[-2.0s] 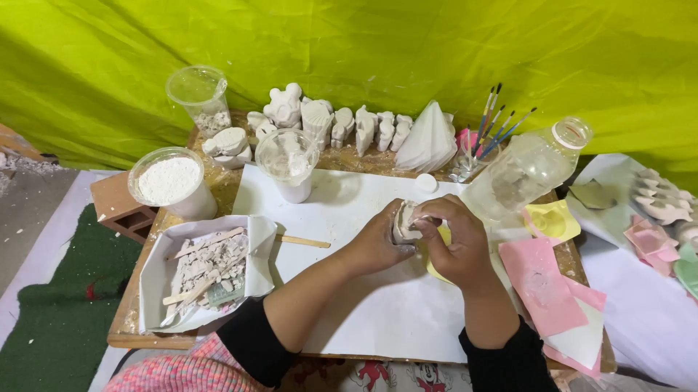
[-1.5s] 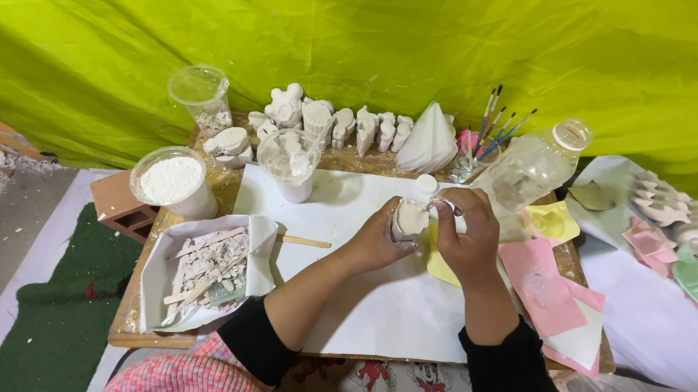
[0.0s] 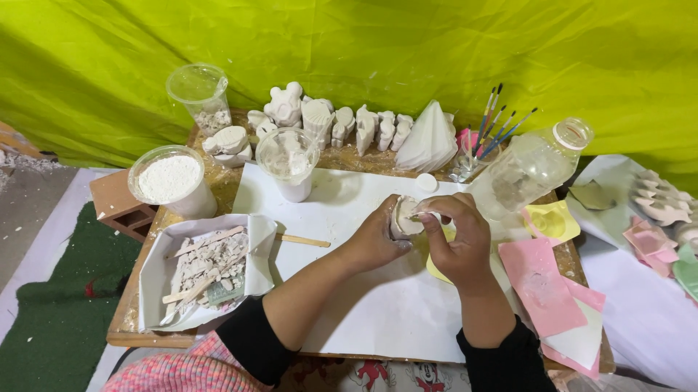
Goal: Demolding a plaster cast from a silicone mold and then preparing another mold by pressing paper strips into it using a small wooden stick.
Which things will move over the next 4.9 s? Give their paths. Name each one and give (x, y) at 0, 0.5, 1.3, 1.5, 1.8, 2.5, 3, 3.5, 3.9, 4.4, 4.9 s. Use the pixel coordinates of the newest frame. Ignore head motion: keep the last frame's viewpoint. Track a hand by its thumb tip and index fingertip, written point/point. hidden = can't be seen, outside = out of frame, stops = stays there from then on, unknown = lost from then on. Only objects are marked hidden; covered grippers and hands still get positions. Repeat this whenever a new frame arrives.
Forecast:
wooden stirring stick: (422, 215) (436, 206) (438, 203) (432, 209) (432, 207) (431, 209) (423, 213) (425, 207) (422, 211) (421, 209) (429, 211)
right hand: (422, 211)/(423, 208) (438, 204)/(439, 200) (450, 200)/(456, 196) (430, 209)/(431, 201) (433, 206)/(434, 200) (433, 207)/(434, 202) (426, 210)/(427, 206) (430, 206)/(429, 201) (423, 209)/(423, 205) (426, 207)/(424, 202) (432, 208)/(432, 203)

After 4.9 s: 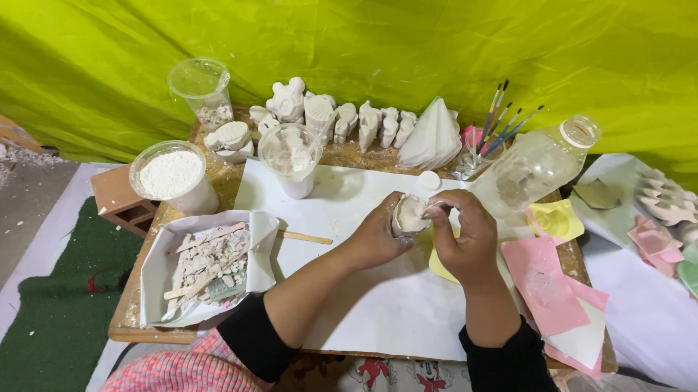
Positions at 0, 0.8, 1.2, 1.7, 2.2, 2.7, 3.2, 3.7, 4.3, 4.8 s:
small plaster mixing cup: (410, 216) (397, 204) (388, 196) (381, 192) (392, 221) (391, 233) (395, 241) (400, 249) (404, 254) (404, 254)
wooden stirring stick: (430, 209) (418, 186) (404, 174) (399, 173) (422, 218) (426, 249) (425, 255) (429, 259) (431, 262) (427, 265)
yellow round-cavity mold with pink backing: (554, 221) (554, 221) (592, 215) (511, 263) (405, 275) (409, 284) stops
left hand: (408, 241)/(416, 208) (397, 233)/(400, 188) (390, 227)/(393, 180) (377, 225)/(380, 172) (372, 249)/(397, 211) (381, 259)/(392, 227) (381, 265)/(394, 234) (371, 251)/(401, 229) (378, 242)/(408, 231) (384, 237)/(406, 232)
right hand: (433, 206)/(433, 202) (580, 226)/(601, 227) (602, 224)/(624, 223) (538, 268)/(551, 241) (434, 272)/(441, 248) (436, 265)/(443, 237) (437, 260)/(435, 253) (443, 265)/(440, 260) (446, 269)/(445, 268) (448, 272)/(443, 274)

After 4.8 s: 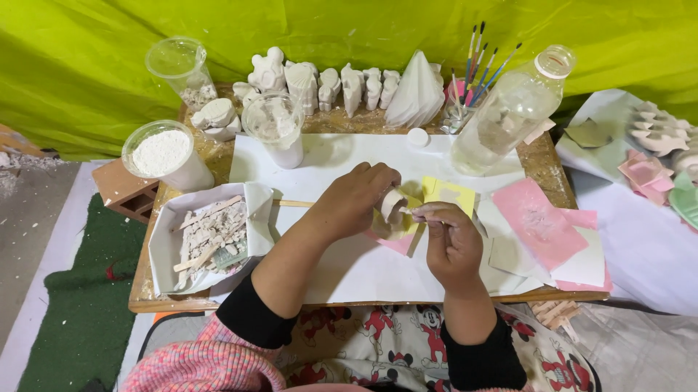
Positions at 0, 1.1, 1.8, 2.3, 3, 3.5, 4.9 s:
wooden stirring stick: (412, 212) (414, 209) (416, 212) (421, 209) (423, 222) stops
left hand: (372, 192)/(393, 185) (377, 192)/(398, 185) (376, 190)/(399, 184) (376, 189)/(398, 183) (381, 192)/(402, 186) (385, 202)/(400, 184) (387, 203)/(400, 181)
right hand: (432, 216)/(427, 218) (428, 216)/(424, 219) (433, 220)/(428, 221) (434, 219)/(434, 220) (430, 235)/(432, 239) (437, 242)/(445, 240) (428, 237)/(435, 236)

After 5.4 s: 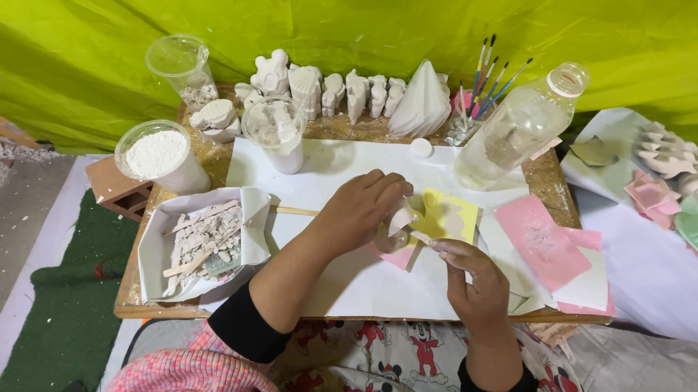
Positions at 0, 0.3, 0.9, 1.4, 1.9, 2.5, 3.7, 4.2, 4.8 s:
small plaster mixing cup: (401, 219) (403, 220) (402, 217) (401, 214) (399, 213) (396, 208) (392, 199) (393, 201) (400, 212)
left hand: (392, 210)/(407, 190) (389, 209)/(408, 192) (389, 207)/(405, 191) (387, 207)/(405, 189) (386, 211)/(403, 187) (376, 202)/(398, 183) (394, 199)/(392, 173) (399, 203)/(395, 175) (382, 212)/(404, 186)
right hand: (446, 258)/(454, 257) (436, 252)/(445, 252) (445, 251)/(454, 251) (448, 252)/(464, 254) (431, 266)/(436, 268) (452, 260)/(466, 259) (432, 258)/(442, 256) (461, 256)/(478, 260) (438, 249)/(450, 252)

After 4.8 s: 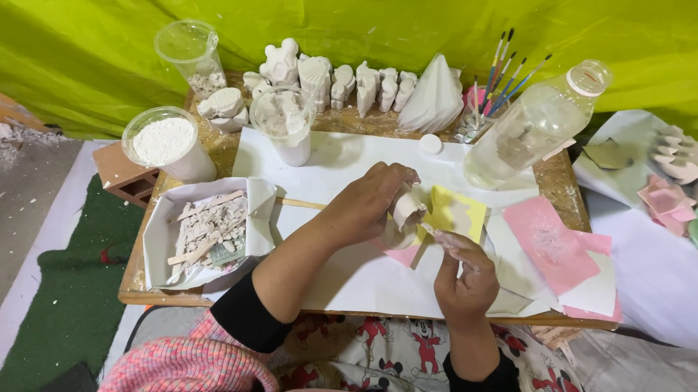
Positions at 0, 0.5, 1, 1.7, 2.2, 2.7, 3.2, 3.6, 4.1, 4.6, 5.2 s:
small plaster mixing cup: (408, 209) (410, 220) (409, 216) (399, 194) (394, 184) (396, 186) (405, 202) (407, 204) (408, 207) (413, 214) (411, 213)
wooden stirring stick: (429, 229) (426, 234) (431, 233) (424, 237) (424, 234) (438, 236) (425, 206) (430, 218) (433, 223) (434, 226) (434, 228)
left hand: (389, 209)/(413, 183) (392, 208)/(420, 193) (393, 203)/(418, 189) (402, 193)/(402, 166) (371, 195)/(393, 155) (380, 199)/(398, 159) (387, 215)/(410, 175) (385, 211)/(413, 174) (385, 210)/(416, 178) (398, 198)/(424, 184) (399, 195)/(425, 182)
right hand: (445, 248)/(457, 252) (438, 247)/(447, 252) (448, 251)/(458, 260) (450, 256)/(466, 266) (441, 253)/(451, 252) (469, 263)/(490, 274) (448, 223)/(441, 237) (445, 225)/(443, 236) (446, 229)/(446, 242) (449, 230)/(445, 244) (454, 235)/(451, 247)

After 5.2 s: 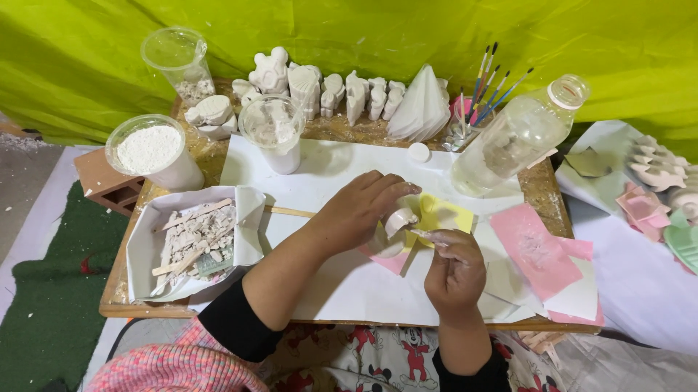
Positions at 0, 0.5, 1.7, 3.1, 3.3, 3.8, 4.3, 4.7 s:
small plaster mixing cup: (400, 219) (401, 219) (380, 180) (399, 200) (386, 183) (365, 165) (350, 163) (350, 164)
wooden stirring stick: (423, 234) (425, 235) (410, 236) (425, 217) (424, 199) (372, 165) (363, 160) (365, 162)
left hand: (389, 201)/(414, 189) (386, 201)/(413, 189) (372, 185)/(376, 150) (382, 221)/(393, 182) (390, 204)/(382, 160) (378, 181)/(354, 151) (368, 198)/(330, 154) (378, 212)/(363, 209)
right hand: (442, 241)/(439, 253) (437, 242)/(439, 254) (435, 243)/(436, 253) (436, 233)/(449, 226) (432, 237)/(455, 228) (449, 236)/(473, 231) (445, 247)/(464, 234) (388, 283)/(404, 269)

